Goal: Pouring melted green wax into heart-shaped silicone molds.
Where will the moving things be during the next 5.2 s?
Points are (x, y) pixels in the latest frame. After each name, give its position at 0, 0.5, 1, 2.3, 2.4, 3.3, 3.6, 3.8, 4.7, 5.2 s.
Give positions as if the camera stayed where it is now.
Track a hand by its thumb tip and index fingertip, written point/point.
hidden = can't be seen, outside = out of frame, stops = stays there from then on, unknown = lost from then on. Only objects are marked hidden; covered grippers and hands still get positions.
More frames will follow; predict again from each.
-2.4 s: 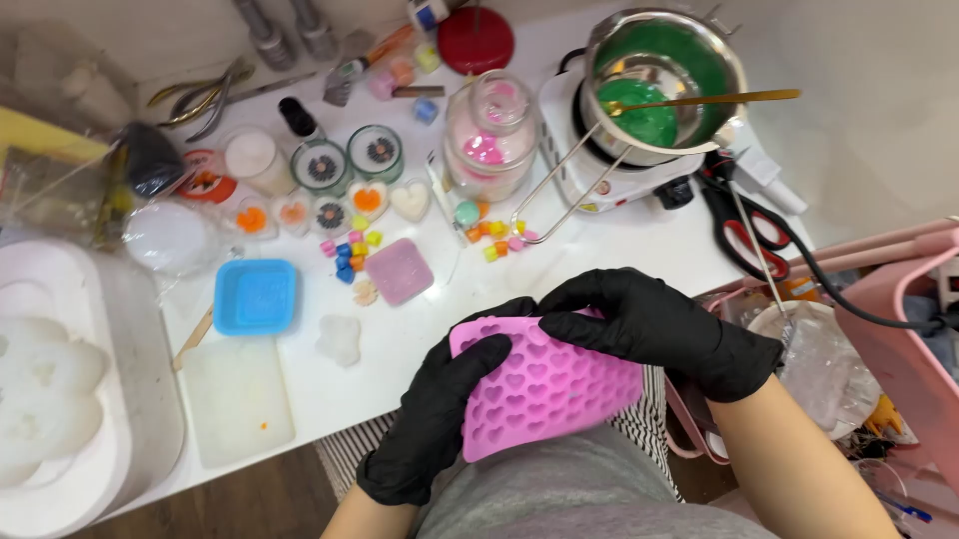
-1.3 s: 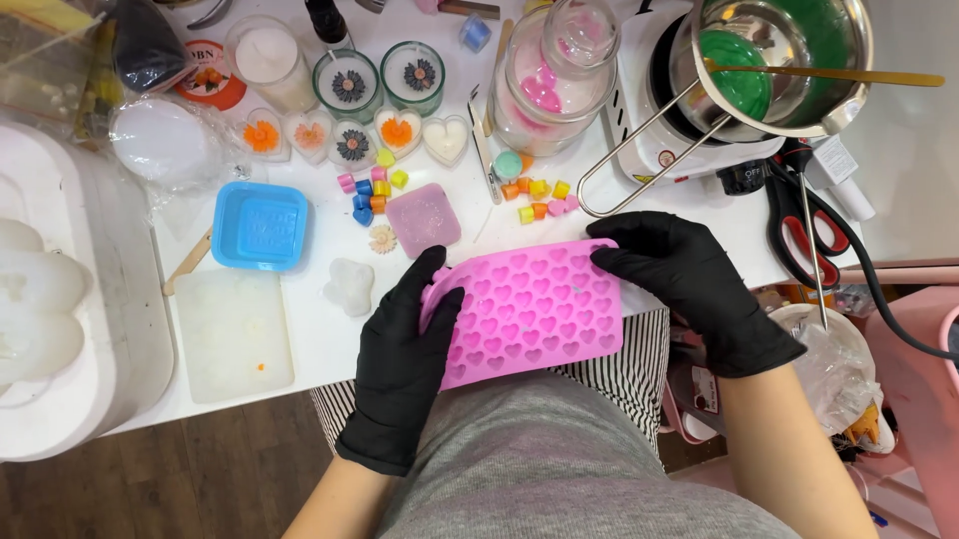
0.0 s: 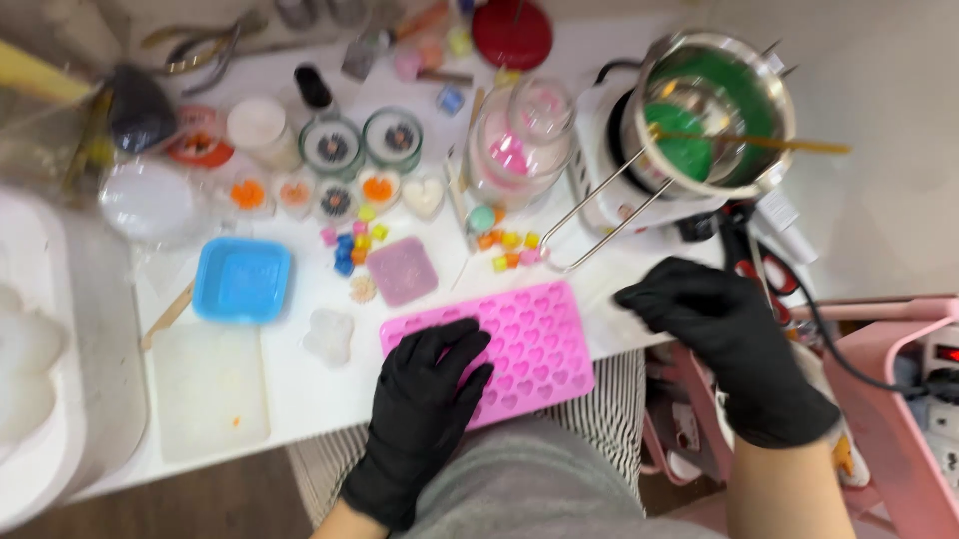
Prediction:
left hand: (486, 373)/(485, 338) (486, 372)/(481, 335) (485, 372)/(479, 334) (462, 369)/(463, 336) (459, 367)/(461, 336) (457, 370)/(458, 337) (457, 372)/(459, 340) (453, 378)/(457, 346) (449, 373)/(455, 347) (455, 369)/(456, 335)
right hand: (652, 307)/(638, 300) (758, 124)/(773, 130) (738, 122)/(756, 121) (530, 369)/(519, 353) (516, 362)/(505, 339) (515, 353)/(517, 346) (595, 335)/(586, 315) (781, 131)/(796, 128) (758, 92)/(768, 113) (552, 342)/(542, 321)

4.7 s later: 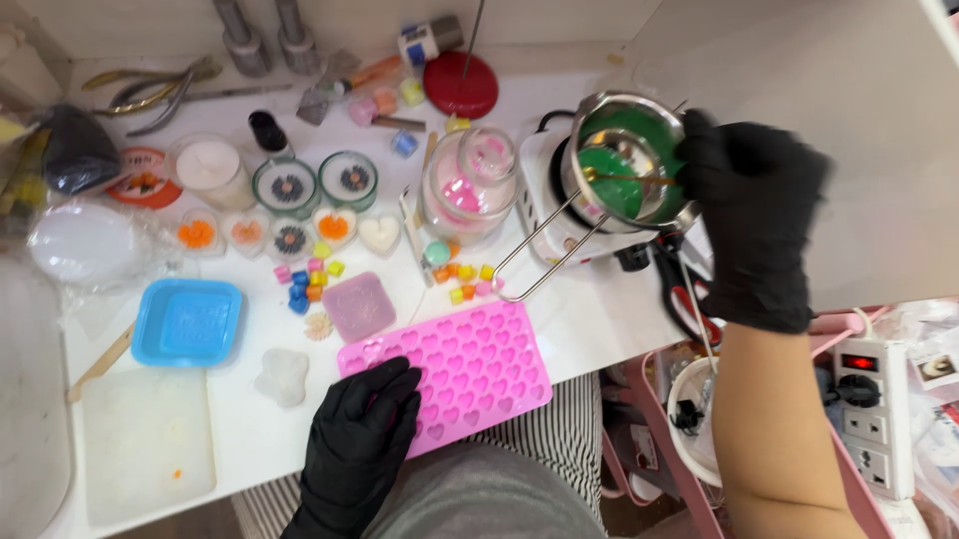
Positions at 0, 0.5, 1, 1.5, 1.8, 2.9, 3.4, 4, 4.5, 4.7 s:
steel melting pot with wire handle: (634, 160) (634, 160) (634, 160) (634, 160) (634, 160) (634, 160) (634, 160) (657, 182) (640, 232) (593, 268)
long gold spoon: (656, 180) (656, 180) (656, 180) (656, 180) (656, 180) (656, 180) (656, 180) (679, 200) (721, 222) (683, 262)
left hand: (411, 403)/(417, 376) (417, 398)/(418, 365) (415, 391)/(414, 359) (415, 390)/(414, 358) (416, 391)/(417, 360) (405, 397)/(411, 367) (461, 326)/(466, 282) (597, 256)/(604, 284) (548, 340)/(551, 351) (498, 389)/(500, 398)
right hand: (679, 143)/(688, 161) (511, 368)/(501, 348) (501, 343)/(493, 331) (492, 380)/(486, 369) (500, 361)/(499, 349) (652, 165)/(671, 149) (784, 197)/(787, 182) (695, 208)/(689, 187) (750, 233)/(744, 194) (719, 271)/(703, 239)

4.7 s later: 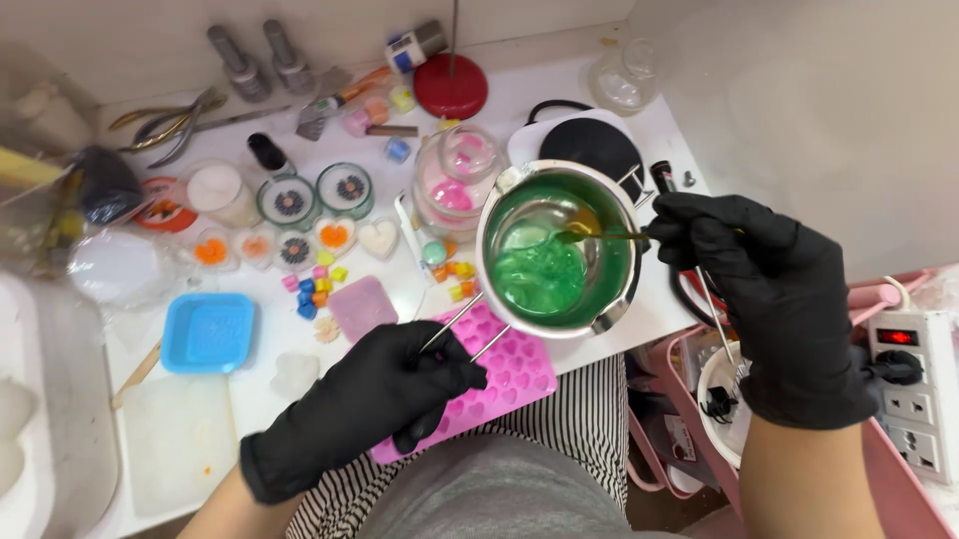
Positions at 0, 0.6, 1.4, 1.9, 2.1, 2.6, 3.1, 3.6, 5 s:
steel melting pot with wire handle: (559, 249) (432, 320) (436, 314) (453, 323) (453, 326) (464, 314) (456, 312) (458, 312) (406, 287)
long gold spoon: (635, 235) (498, 301) (497, 315) (506, 330) (506, 331) (524, 303) (531, 318) (540, 319) (586, 331)
left hand: (468, 375)/(474, 384) (381, 490)/(394, 479) (393, 478)/(407, 468) (414, 475)/(406, 457) (413, 476)/(412, 463) (410, 473)/(421, 452) (407, 476)/(419, 463) (408, 476)/(419, 458) (363, 459)/(372, 438)
right hand: (684, 241)/(668, 209) (570, 295)/(556, 271) (568, 311)/(550, 299) (570, 322)/(555, 313) (571, 332)/(556, 320) (603, 304)/(587, 296) (610, 309)/(600, 301) (621, 292)/(605, 293) (661, 320)/(647, 312)

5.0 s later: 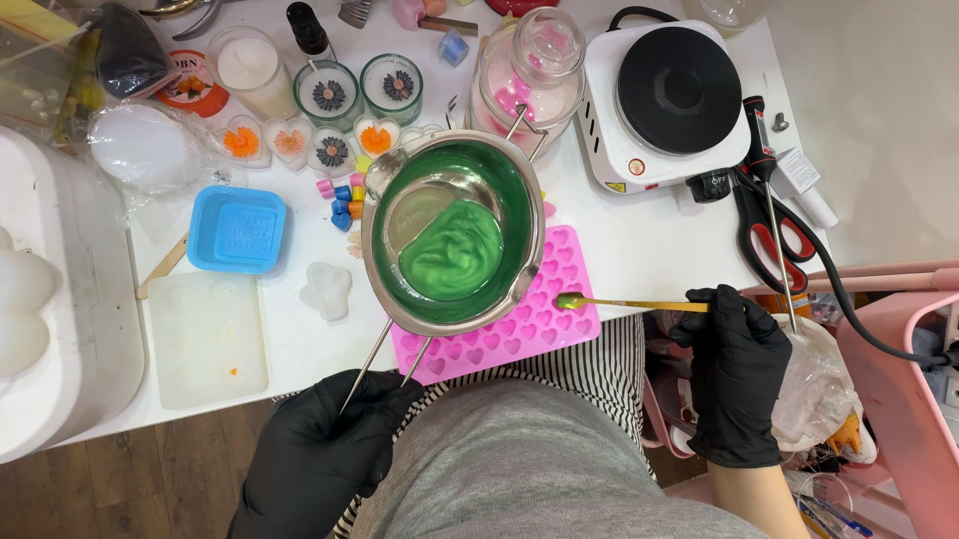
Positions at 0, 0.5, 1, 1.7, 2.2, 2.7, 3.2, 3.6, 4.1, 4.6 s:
steel melting pot with wire handle: (454, 232) (458, 232) (465, 234) (470, 237) (488, 244) (506, 252) (494, 245) (465, 224) stops
long gold spoon: (640, 304) (638, 305) (641, 318) (640, 319) (658, 258) (620, 269) (631, 282) (650, 303) (648, 303) (646, 313)
left hand: (394, 407)/(403, 387) (395, 411)/(404, 389) (401, 412)/(407, 392) (405, 412)/(415, 385) (424, 415)/(435, 390) (441, 421)/(451, 397) (427, 421)/(439, 387) (406, 405)/(411, 379) stops
right hand: (725, 303)/(709, 292) (726, 304)/(707, 299) (716, 329)/(714, 323) (701, 330)/(699, 320) (822, 259)/(776, 266) (691, 267)/(662, 262) (723, 274)/(696, 269) (732, 305)/(716, 294) (720, 302)/(704, 292) (719, 324)/(722, 308)

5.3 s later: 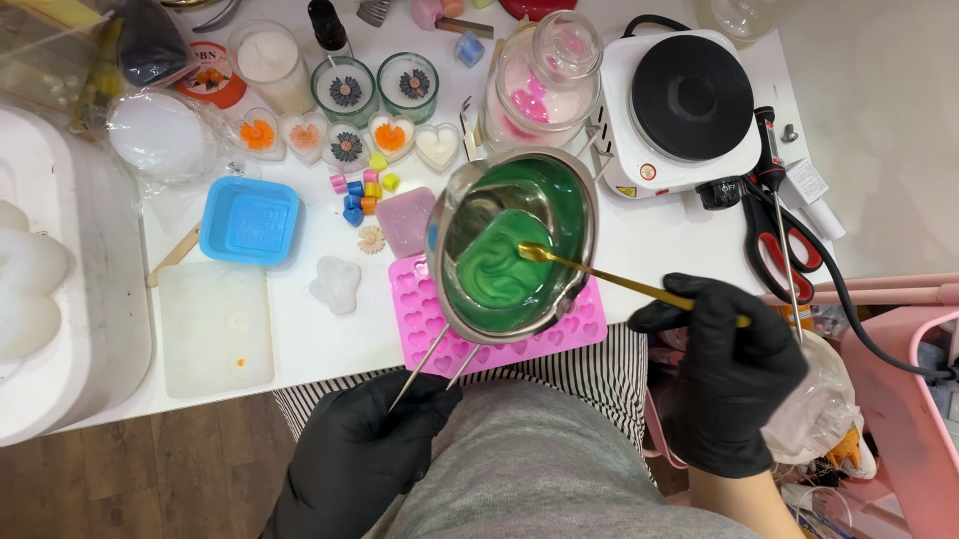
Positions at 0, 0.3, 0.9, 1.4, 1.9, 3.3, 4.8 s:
steel melting pot with wire handle: (512, 246) (523, 242) (533, 244) (504, 225) (499, 212) (498, 220) (486, 211)
long gold spoon: (629, 284) (644, 279) (635, 279) (654, 301) (648, 301) (661, 286) (644, 300)
left hand: (442, 417)/(449, 383) (445, 404)/(457, 368) (452, 395)/(456, 361) (433, 379)/(440, 348) (425, 385)/(434, 352) (424, 391)/(432, 358) (417, 382)/(421, 349)
right hand: (712, 291)/(688, 290) (724, 295)/(718, 285) (723, 278)/(696, 275) (742, 298)/(712, 292) (719, 303)/(704, 289) (749, 299)/(728, 279) (717, 300)/(703, 292)

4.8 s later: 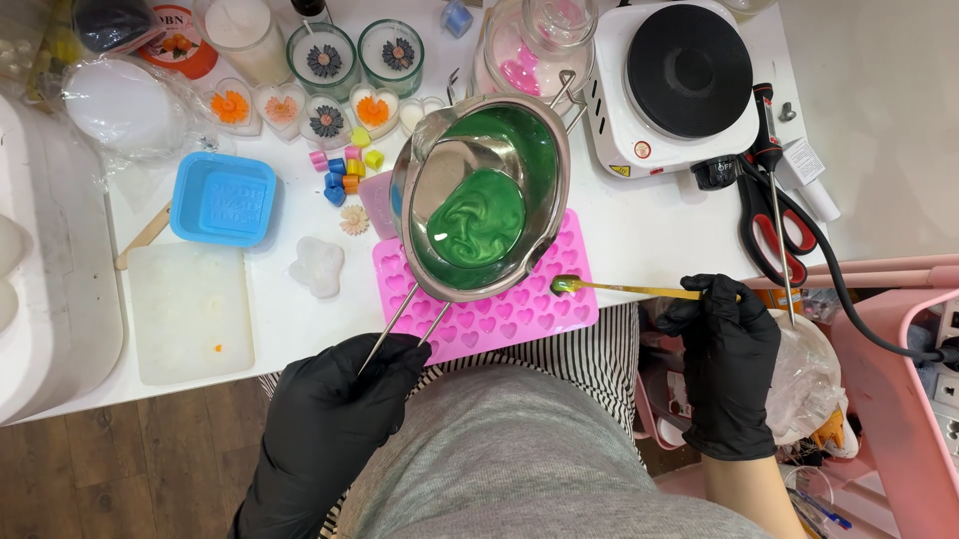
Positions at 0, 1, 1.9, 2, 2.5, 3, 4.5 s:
steel melting pot with wire handle: (482, 198) (483, 198) (499, 211) (504, 212) (496, 207) (476, 196) (486, 204)
long gold spoon: (643, 290) (647, 298) (621, 262) (613, 263) (612, 262) (648, 294) (647, 294)
left hand: (410, 374)/(414, 340) (409, 376)/(413, 342) (423, 383)/(428, 345) (428, 386)/(431, 350) (417, 379)/(421, 346) (408, 369)/(413, 344) (410, 383)/(419, 351)
right hand: (717, 292)/(703, 283) (723, 311)/(717, 297) (708, 272)/(677, 265) (675, 266)/(649, 257) (710, 267)/(682, 261) (738, 291)/(705, 289) (725, 296)/(708, 288)

